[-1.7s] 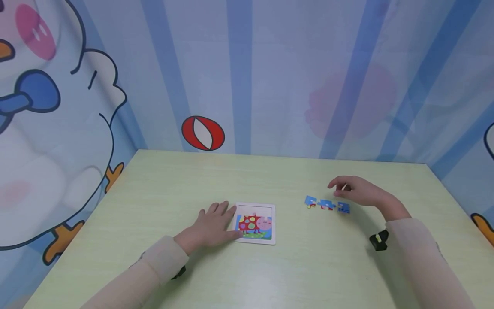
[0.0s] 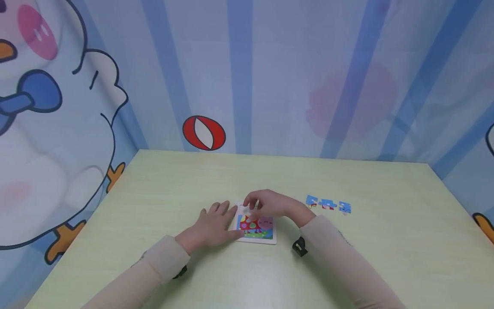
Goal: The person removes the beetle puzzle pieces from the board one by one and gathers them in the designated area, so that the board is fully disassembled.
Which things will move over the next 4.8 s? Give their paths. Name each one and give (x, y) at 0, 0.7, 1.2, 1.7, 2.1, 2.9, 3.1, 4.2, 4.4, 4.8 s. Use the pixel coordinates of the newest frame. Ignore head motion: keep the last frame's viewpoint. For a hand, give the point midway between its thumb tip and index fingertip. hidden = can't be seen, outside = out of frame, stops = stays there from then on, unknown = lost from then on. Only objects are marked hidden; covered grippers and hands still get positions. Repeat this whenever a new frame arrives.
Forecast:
blue and red puzzle piece with yellow spot: (243, 221) (244, 220) (243, 220) (243, 219) (243, 219) (244, 218) (252, 215) (303, 217) (306, 218) (309, 218)
right hand: (246, 208) (244, 215) (244, 216) (244, 216) (243, 214) (244, 209) (251, 207) (299, 208) (301, 209) (304, 210)

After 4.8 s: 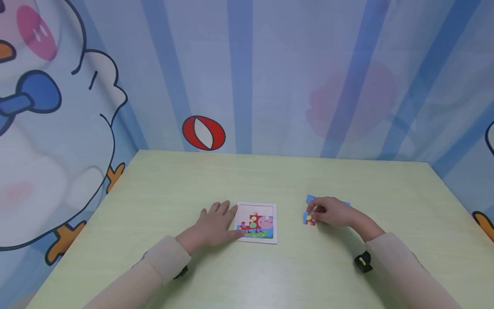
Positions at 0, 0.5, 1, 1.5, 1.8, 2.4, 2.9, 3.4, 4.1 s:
right hand: (304, 210) (305, 211) (305, 210) (293, 200) (277, 198) (255, 211) (254, 217) stops

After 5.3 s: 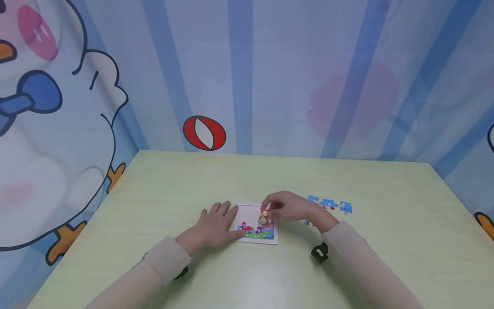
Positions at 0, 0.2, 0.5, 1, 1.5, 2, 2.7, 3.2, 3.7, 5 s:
red spotted puzzle piece: (265, 218) (274, 213) (290, 209) (317, 214) (331, 220) stops
right hand: (263, 209) (272, 205) (287, 203) (311, 206) (323, 213) (322, 215) (321, 214) (321, 214) (321, 210) (273, 204)

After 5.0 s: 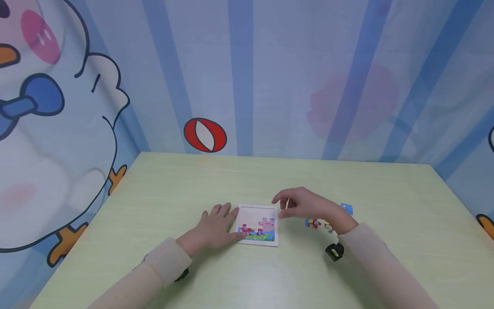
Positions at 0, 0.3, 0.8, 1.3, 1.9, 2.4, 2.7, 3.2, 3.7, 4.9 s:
pink face puzzle piece: (268, 224) (268, 224) (267, 223) (267, 223) (267, 223) (266, 224) (266, 224) (267, 222) (276, 219) (336, 220)
right hand: (273, 206) (266, 210) (262, 216) (262, 220) (262, 221) (262, 221) (262, 218) (265, 214) (274, 210) (329, 213)

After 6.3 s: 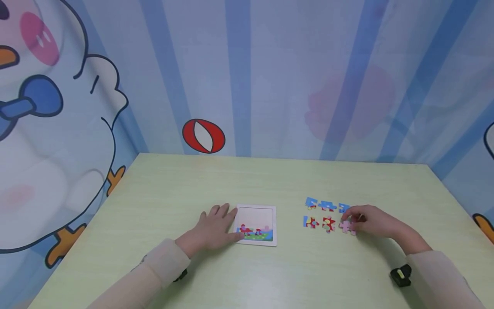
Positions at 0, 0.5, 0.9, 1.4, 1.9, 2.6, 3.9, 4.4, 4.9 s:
right hand: (339, 218) (336, 220) (335, 219) (328, 207) (312, 204) (280, 204) (244, 225) stops

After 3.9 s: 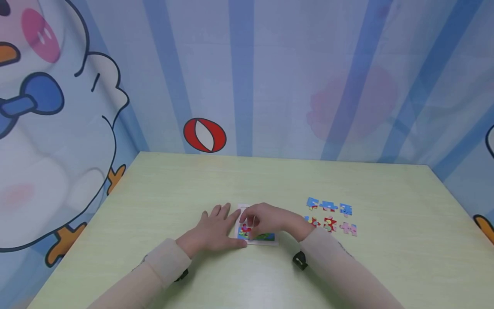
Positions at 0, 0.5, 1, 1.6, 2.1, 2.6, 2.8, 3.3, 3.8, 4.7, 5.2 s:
blue-green corner puzzle piece with pink foot: (244, 233) (244, 232) (244, 233) (244, 232) (244, 231) (244, 231) (245, 231) (244, 230) (244, 230) (251, 228) (277, 225)
right hand: (245, 225) (244, 227) (244, 227) (244, 228) (245, 228) (246, 227) (246, 226) (244, 225) (243, 223) (250, 219) (275, 218)

